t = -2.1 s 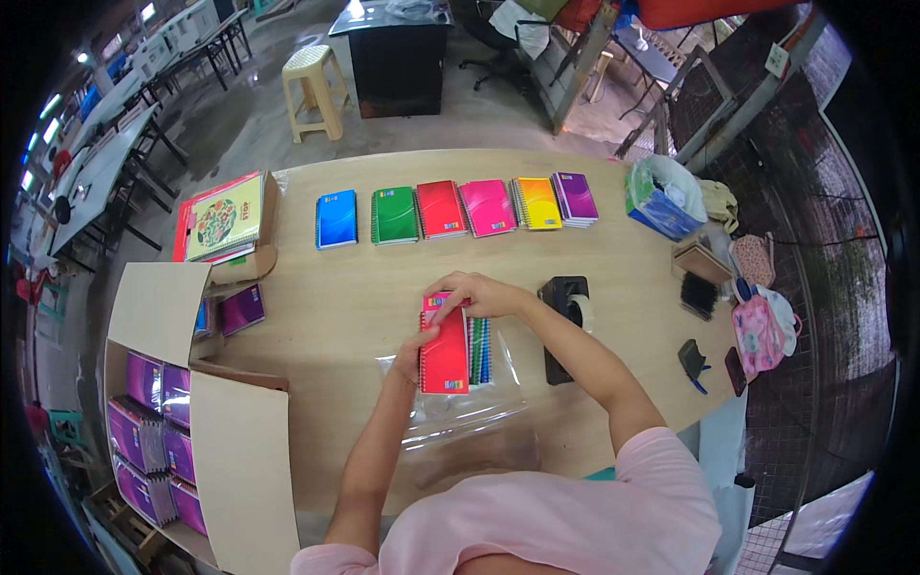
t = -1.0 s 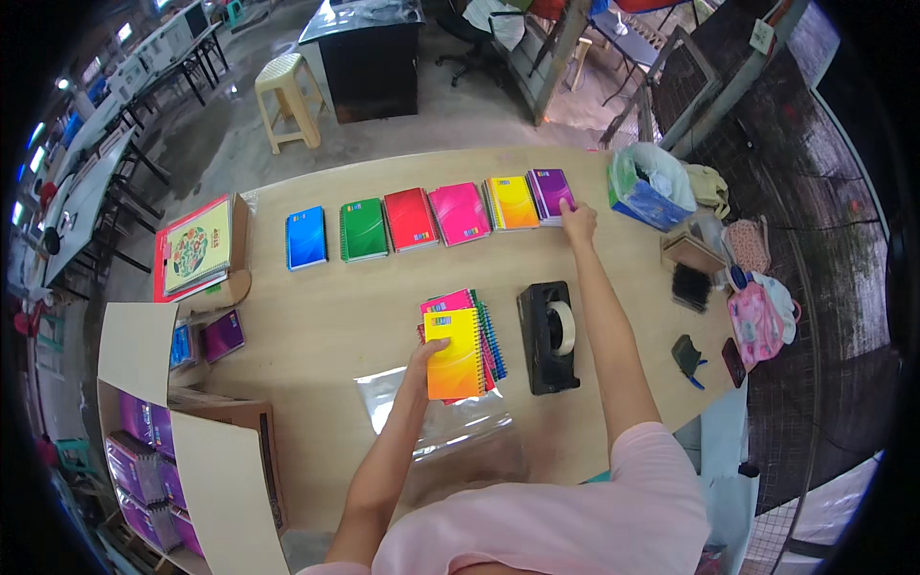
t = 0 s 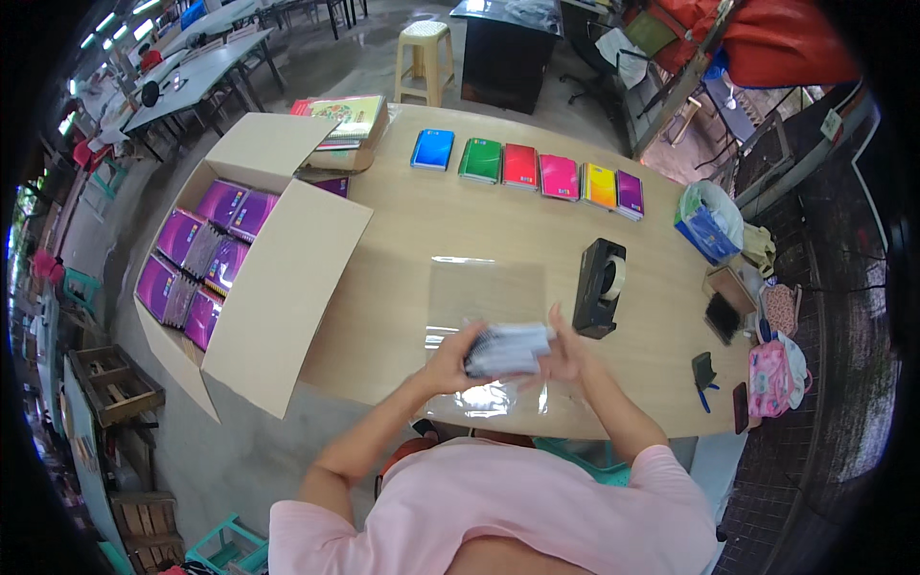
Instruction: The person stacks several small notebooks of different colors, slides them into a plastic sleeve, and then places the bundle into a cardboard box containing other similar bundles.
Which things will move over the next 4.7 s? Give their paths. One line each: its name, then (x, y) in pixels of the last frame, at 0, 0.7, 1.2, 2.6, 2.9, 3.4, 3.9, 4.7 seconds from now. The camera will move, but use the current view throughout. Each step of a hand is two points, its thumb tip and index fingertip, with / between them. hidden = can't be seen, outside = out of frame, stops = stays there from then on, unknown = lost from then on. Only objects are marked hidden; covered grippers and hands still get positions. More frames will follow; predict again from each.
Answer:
stack of colored spiral notebooks: (507, 351) (487, 331) (485, 333) (499, 319) (510, 290) (468, 285) (445, 319) (484, 332)
purple spiral notebook: (630, 191) (630, 191) (630, 191) (630, 191) (626, 192) (652, 182) (516, 278) hidden
left hand: (500, 378)/(506, 339) (497, 353)/(473, 300) (491, 354)/(466, 310) (488, 305)/(495, 308) (490, 278)/(500, 280) (462, 269)/(482, 262) (431, 297)/(455, 292) (489, 362)/(468, 303)
right hand: (548, 317)/(516, 324) (470, 364)/(509, 305) (471, 356)/(507, 310) (634, 213)/(642, 216) (617, 215)/(622, 198) (657, 209)/(661, 201) (536, 313)/(541, 289) (471, 355)/(504, 306)

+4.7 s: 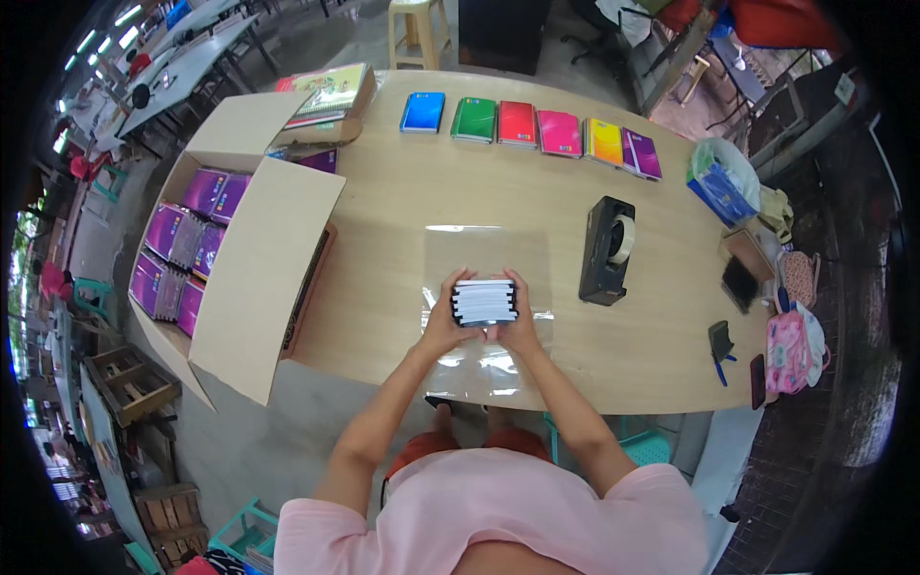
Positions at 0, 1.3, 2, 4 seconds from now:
clear plastic wrapping sheet: (487, 273) (487, 273) (466, 330) (479, 304)
left hand: (491, 333)/(466, 270) (447, 346)/(426, 273) (460, 362)/(459, 357) (505, 362)/(506, 321)
right hand: (472, 327)/(506, 272) (468, 311)/(484, 285) (529, 304)/(542, 303) (513, 246)/(512, 244)

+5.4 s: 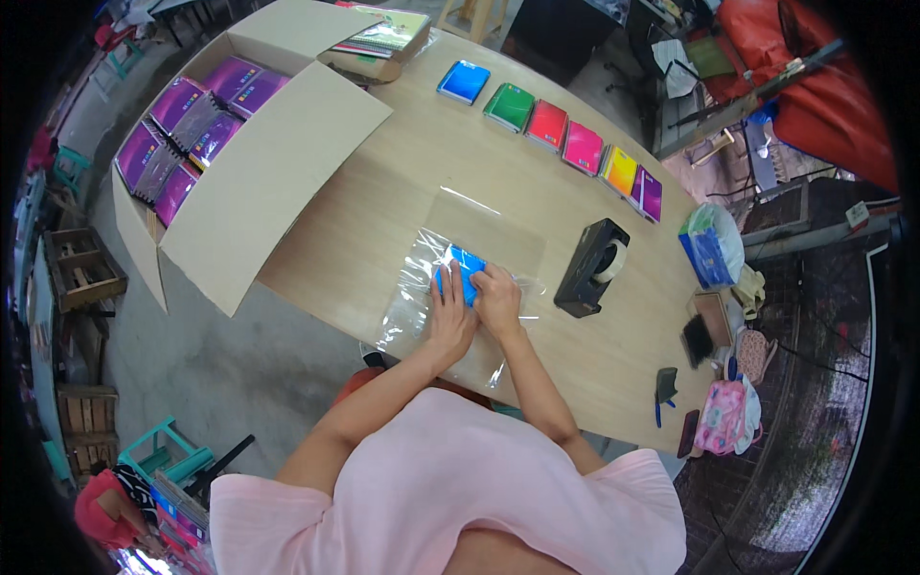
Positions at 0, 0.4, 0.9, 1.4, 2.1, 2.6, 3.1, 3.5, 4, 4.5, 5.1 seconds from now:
stack of colored spiral notebooks: (460, 275) (473, 277) (474, 282) (473, 280) (472, 278) (473, 274) (473, 286) (474, 283) stops
clear plastic wrapping sheet: (460, 280) (472, 282) (474, 284) (473, 282) (472, 280) (473, 276) (473, 287) (474, 285) (475, 283) stops
left hand: (466, 317)/(465, 293) (440, 339)/(459, 312) (453, 304)/(470, 279) unknown
right hand: (480, 287)/(475, 282) (475, 308)/(476, 282) (524, 304)/(522, 285) (604, 288)/(598, 296) (484, 287)/(528, 254) (467, 278)/(491, 235) (455, 315)/(491, 268) (521, 300)/(506, 284) (498, 284)/(498, 278) (470, 281)/(505, 214) (488, 262)/(496, 231)

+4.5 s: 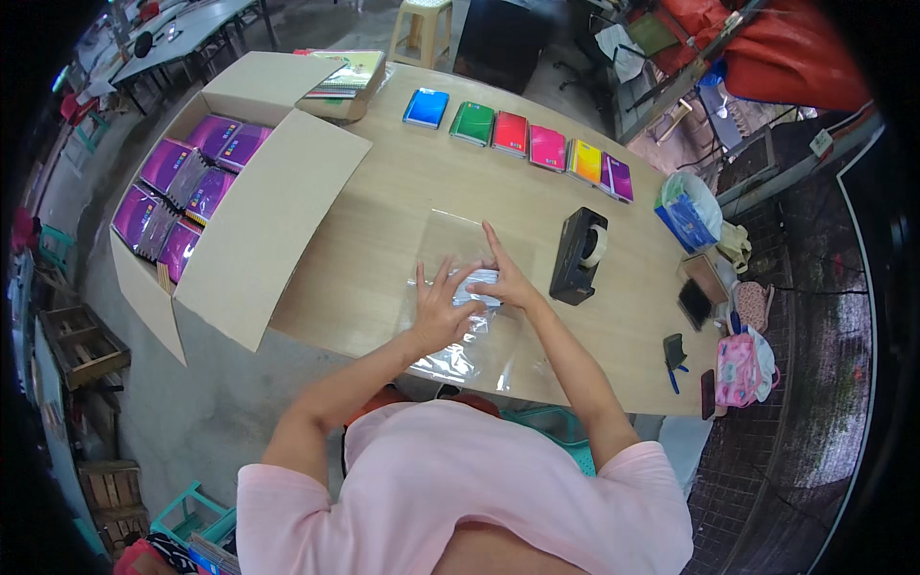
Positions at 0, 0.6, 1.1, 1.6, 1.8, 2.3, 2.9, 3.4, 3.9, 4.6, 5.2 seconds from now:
left hand: (471, 320)/(488, 297) (479, 299)/(471, 291) (465, 298)/(468, 287) (469, 299)/(470, 292) (479, 299)/(476, 296) (476, 310)/(479, 252) (469, 319)/(457, 263) (463, 312)/(452, 260) (467, 318)/(453, 282) (448, 330)/(487, 303) (481, 298)/(471, 291)
right hand: (468, 289)/(489, 222) (481, 268)/(483, 239) (519, 299)/(519, 288) (576, 298)/(570, 302) (554, 302)/(549, 302) (468, 313)/(471, 329) (479, 326)/(496, 278) (494, 310)/(519, 266) (504, 324)/(521, 268) (477, 290)/(464, 268) (486, 265)/(502, 222)

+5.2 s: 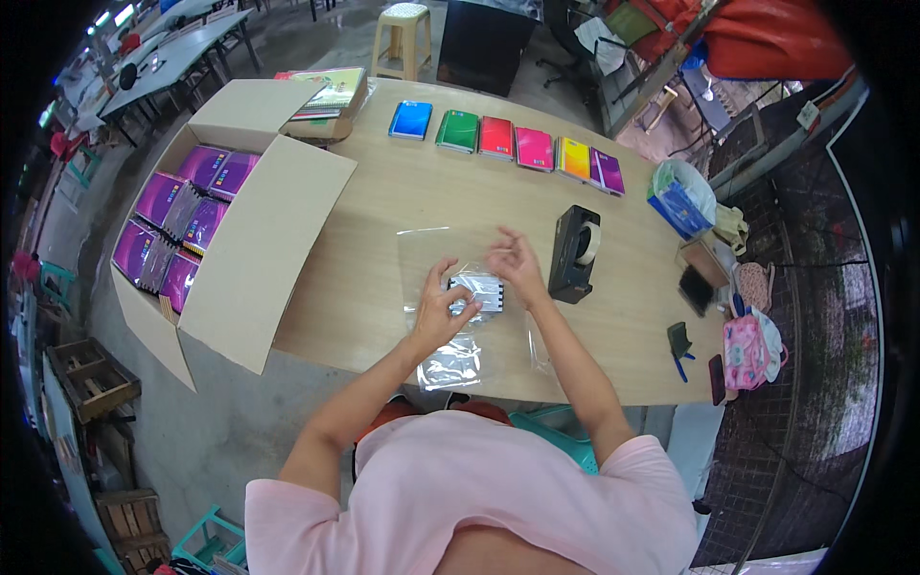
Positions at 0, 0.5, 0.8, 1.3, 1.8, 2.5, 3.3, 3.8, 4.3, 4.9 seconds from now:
stack of colored spiral notebooks: (477, 295) (472, 297) (470, 301) (477, 298) (478, 298) (380, 196) (533, 342) (548, 344) (526, 396) (541, 352)
clear plastic wrapping sheet: (477, 295) (472, 297) (470, 301) (477, 298) (478, 298) (378, 192) (533, 342) (548, 344) (526, 396) (541, 352)
clear plastic wrapping sheet: (466, 319) (466, 319) (466, 319) (466, 319) (466, 319) (323, 96) (472, 225) (542, 229) (497, 163) (485, 252)
left hand: (478, 305)/(468, 298) (478, 301)/(467, 274) (469, 303)/(468, 291) (474, 302)/(475, 298) (477, 306)/(473, 284) (399, 344)/(347, 307) (436, 221)/(432, 213) (493, 206)/(490, 199) (444, 151)/(451, 110) (512, 315)/(509, 294)
right hand: (481, 272)/(493, 228) (492, 306)/(487, 302) (519, 299)/(524, 290) (572, 300)/(566, 308) (485, 308)/(487, 325) (376, 195)/(380, 145) (564, 337)/(527, 307) (562, 331)/(521, 337) (522, 389)/(497, 392) (543, 343)/(509, 343)

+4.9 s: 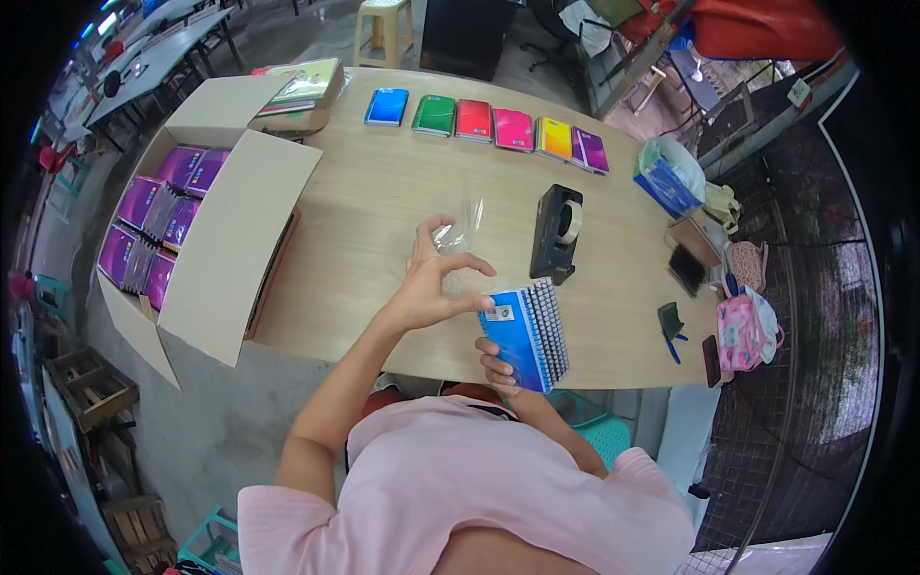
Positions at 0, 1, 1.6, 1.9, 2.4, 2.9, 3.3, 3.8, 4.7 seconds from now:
stack of colored spiral notebooks: (523, 336) (283, 152) (204, 183) (211, 167) stops
clear plastic wrapping sheet: (523, 336) (283, 152) (204, 183) (211, 167) stops
clear plastic wrapping sheet: (454, 233) (430, 305) (354, 313) (384, 302) (472, 263) (459, 304) (457, 293) (458, 275) (458, 275)
blue spiral notebook: (387, 105) (387, 105) (387, 105) (387, 105) (387, 105) (387, 105) (387, 105) (386, 114) (439, 162)
red spiral notebook: (473, 118) (473, 118) (473, 118) (473, 118) (473, 118) (473, 118) (473, 118) (473, 118) (455, 137)
left hand: (486, 298)/(482, 275) (408, 302)/(400, 285) (326, 311)/(323, 299) (373, 290)/(371, 245) (398, 230)/(388, 217) (428, 352)/(437, 300) (430, 261)/(428, 233) (386, 121)/(400, 114) (409, 143)/(425, 142)
right hand: (523, 327)/(487, 327) (266, 154)/(277, 81) (163, 190)/(143, 155) (418, 263)/(417, 233) (493, 337)/(487, 330) (441, 385)/(432, 358) (476, 284)/(473, 264) (454, 152)/(461, 151) (463, 133)/(475, 136)

